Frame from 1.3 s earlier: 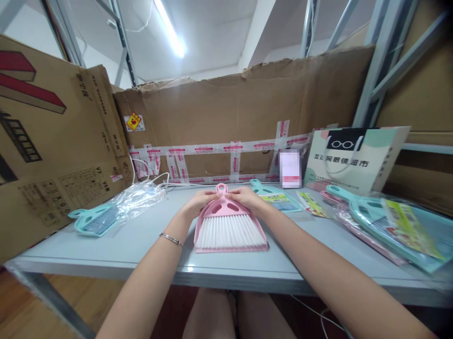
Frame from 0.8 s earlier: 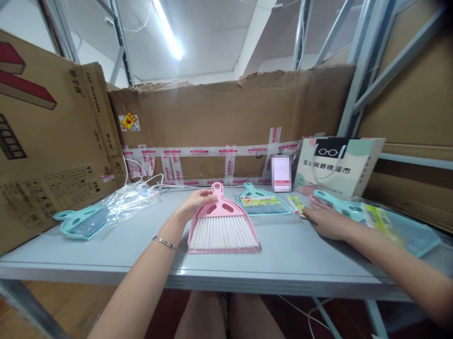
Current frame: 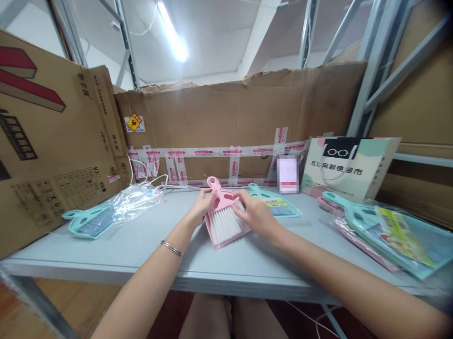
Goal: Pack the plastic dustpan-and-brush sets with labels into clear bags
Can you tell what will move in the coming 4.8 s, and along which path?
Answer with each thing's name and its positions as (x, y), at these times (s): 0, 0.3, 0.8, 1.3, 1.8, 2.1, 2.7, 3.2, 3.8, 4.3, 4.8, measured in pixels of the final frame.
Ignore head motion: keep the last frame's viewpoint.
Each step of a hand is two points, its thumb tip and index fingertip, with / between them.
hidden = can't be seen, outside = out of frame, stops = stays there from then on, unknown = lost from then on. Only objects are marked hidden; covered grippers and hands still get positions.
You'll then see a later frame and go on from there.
pink dustpan and brush set: (225, 217) (222, 195) (222, 189) (227, 193) (229, 202) (227, 202) (228, 204) (234, 190) (222, 206) (218, 206) (219, 206)
yellow-green paper label: (256, 199) (233, 194) (234, 194) (238, 196) (240, 202) (239, 200) (239, 203) (246, 194) (225, 208) (224, 215) (230, 210)
clear plastic bag: (136, 202) (136, 202) (136, 202) (136, 202) (152, 188) (161, 180) (216, 181) (216, 180) (214, 193) (216, 200) (217, 205)
left hand: (218, 189)/(215, 191) (209, 180)/(217, 188) (223, 195)/(221, 182) (221, 192)/(220, 183) unknown
right hand: (235, 205)/(232, 199) (218, 223)/(215, 208) (229, 214)/(218, 200) (239, 194)/(239, 190) (238, 199)/(239, 193) (238, 199)/(238, 194) (235, 200)/(235, 194) (243, 195)/(245, 189) (239, 203)/(236, 201) (239, 209)/(234, 204) (239, 211)/(239, 204)

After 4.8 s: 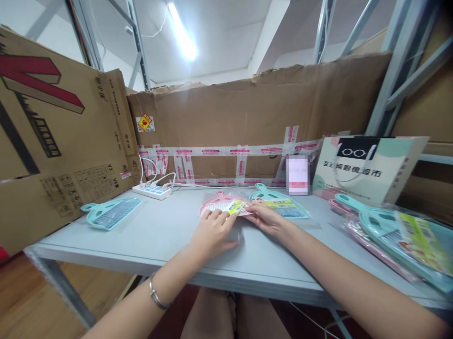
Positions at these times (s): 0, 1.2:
left hand: (236, 238)/(236, 219) (210, 216)/(218, 208)

